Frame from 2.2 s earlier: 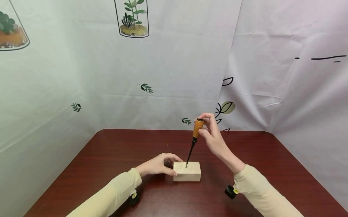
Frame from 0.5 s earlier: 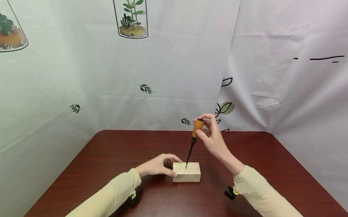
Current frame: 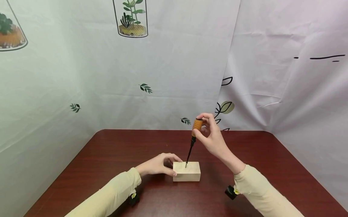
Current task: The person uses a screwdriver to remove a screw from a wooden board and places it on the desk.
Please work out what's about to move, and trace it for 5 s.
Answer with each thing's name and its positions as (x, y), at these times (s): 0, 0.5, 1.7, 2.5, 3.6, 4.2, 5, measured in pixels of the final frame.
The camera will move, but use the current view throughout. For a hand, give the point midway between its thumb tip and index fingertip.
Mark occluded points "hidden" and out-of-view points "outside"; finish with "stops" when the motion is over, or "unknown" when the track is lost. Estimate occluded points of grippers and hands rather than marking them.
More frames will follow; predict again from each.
orange-handled screwdriver: (194, 139) (194, 140) (196, 140) (197, 140) (198, 138) (201, 137) (210, 136)
right hand: (194, 125) (194, 126) (197, 125) (198, 124) (203, 123) (207, 121) (213, 120)

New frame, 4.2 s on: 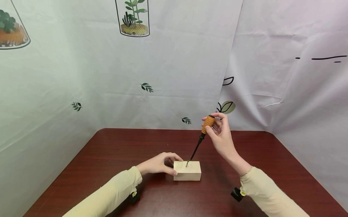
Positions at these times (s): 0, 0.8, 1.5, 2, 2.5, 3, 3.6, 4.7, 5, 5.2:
orange-handled screwdriver: (202, 136) (211, 136) (223, 138) (227, 142) (229, 146) (228, 148) (230, 156) (230, 169) stops
left hand: (178, 171) (178, 171) (179, 170) (184, 164) (186, 167) stops
right hand: (208, 121) (214, 120) (223, 127) (233, 131) (237, 138) (239, 145) (242, 157) (236, 177) (235, 179) (235, 180)

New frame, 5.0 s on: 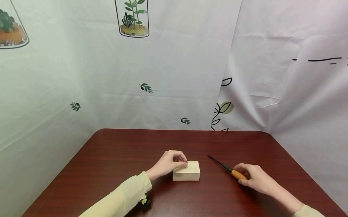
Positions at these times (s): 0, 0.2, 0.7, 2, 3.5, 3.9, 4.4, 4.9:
small metal screw: (186, 164) (187, 164) (186, 164) (187, 164) (184, 161) (176, 160) (165, 160) (156, 160)
left hand: (185, 167) (185, 167) (185, 167) (186, 168) (182, 164) (173, 164) (162, 163) (153, 163)

